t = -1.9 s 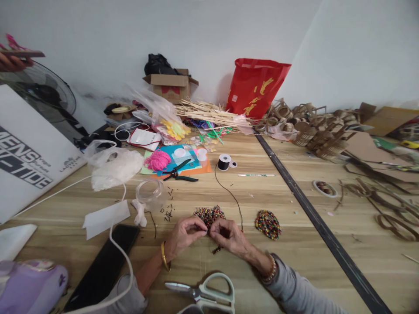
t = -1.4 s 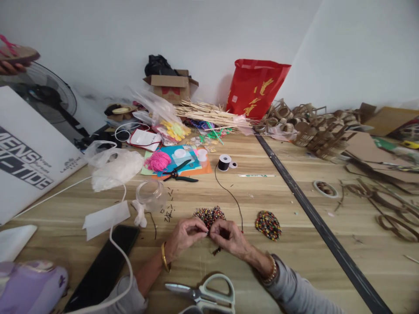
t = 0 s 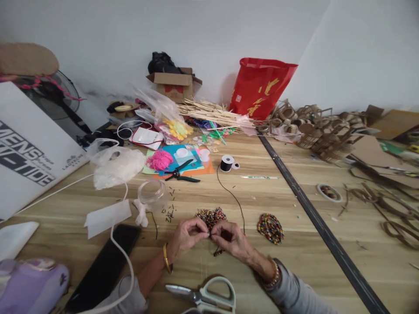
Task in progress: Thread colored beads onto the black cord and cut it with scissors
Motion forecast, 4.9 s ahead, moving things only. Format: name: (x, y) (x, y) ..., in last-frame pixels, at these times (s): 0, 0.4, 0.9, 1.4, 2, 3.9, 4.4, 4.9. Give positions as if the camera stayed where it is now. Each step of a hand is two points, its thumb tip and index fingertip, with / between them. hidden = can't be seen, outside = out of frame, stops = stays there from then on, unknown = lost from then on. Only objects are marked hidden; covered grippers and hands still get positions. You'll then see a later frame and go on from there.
left hand: (211, 236)/(206, 237) (210, 236)/(205, 237) (209, 237)/(206, 235) (209, 236)/(209, 238) (207, 233)/(207, 235) (215, 243)/(222, 247) (218, 232)/(214, 238) (206, 220)/(208, 230)

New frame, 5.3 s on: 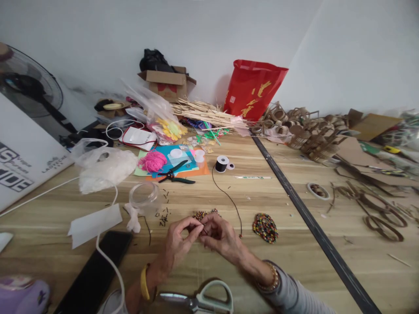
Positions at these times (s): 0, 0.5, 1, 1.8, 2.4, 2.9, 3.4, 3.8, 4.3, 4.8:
left hand: (202, 226)/(202, 233) (205, 231)/(204, 238) (205, 232)/(203, 238) (197, 234)/(201, 239) (199, 231)/(203, 234) (204, 233)/(203, 232) stops
right hand: (199, 239)/(201, 227) (208, 233)/(207, 238) (208, 236)/(209, 240) (213, 229)/(211, 234) (214, 228)/(213, 234) (213, 236)/(212, 239) stops

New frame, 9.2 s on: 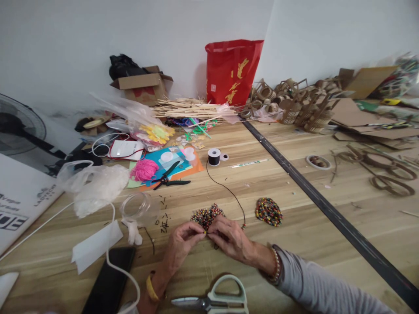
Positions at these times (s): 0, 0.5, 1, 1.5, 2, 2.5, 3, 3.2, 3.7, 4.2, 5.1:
black cord strung with colored beads: (244, 226) (244, 225) (244, 226) (244, 226) (244, 225) (243, 225) (243, 225) (241, 226) (239, 226) (239, 226) (235, 214)
left hand: (205, 236)/(202, 236) (205, 235)/(204, 237) (204, 234)/(204, 236) (204, 233)/(206, 235) (202, 231)/(200, 237) (199, 233)/(197, 239) (202, 237)/(201, 239) (203, 239)/(203, 242) (206, 243)/(203, 244) (203, 241)/(202, 244) (202, 234)/(206, 240)
right hand: (211, 235)/(209, 238) (210, 235)/(210, 239) (210, 237)/(207, 236) (210, 237)/(209, 238) (211, 249)/(212, 249) (212, 235)/(210, 235) (207, 248)/(207, 246) (206, 247)/(207, 245) (207, 248)/(207, 250) (203, 246)/(206, 244) (214, 223)/(217, 228)

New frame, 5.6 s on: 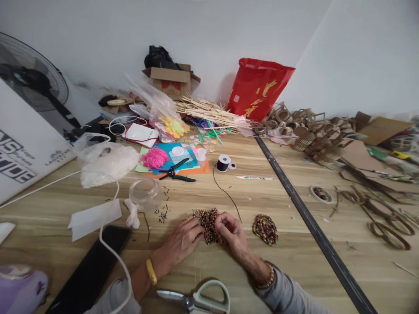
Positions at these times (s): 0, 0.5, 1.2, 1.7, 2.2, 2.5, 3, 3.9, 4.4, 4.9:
black cord strung with colored beads: (240, 222) (241, 224) (241, 232) (241, 232) stops
left hand: (202, 232)/(205, 238) (201, 231)/(204, 237) (202, 232)/(201, 230) (203, 234)/(202, 231) stops
right hand: (216, 223)/(217, 229) (215, 223)/(216, 229) (209, 233)/(209, 238) (209, 233)/(209, 239) (209, 234)/(210, 239) stops

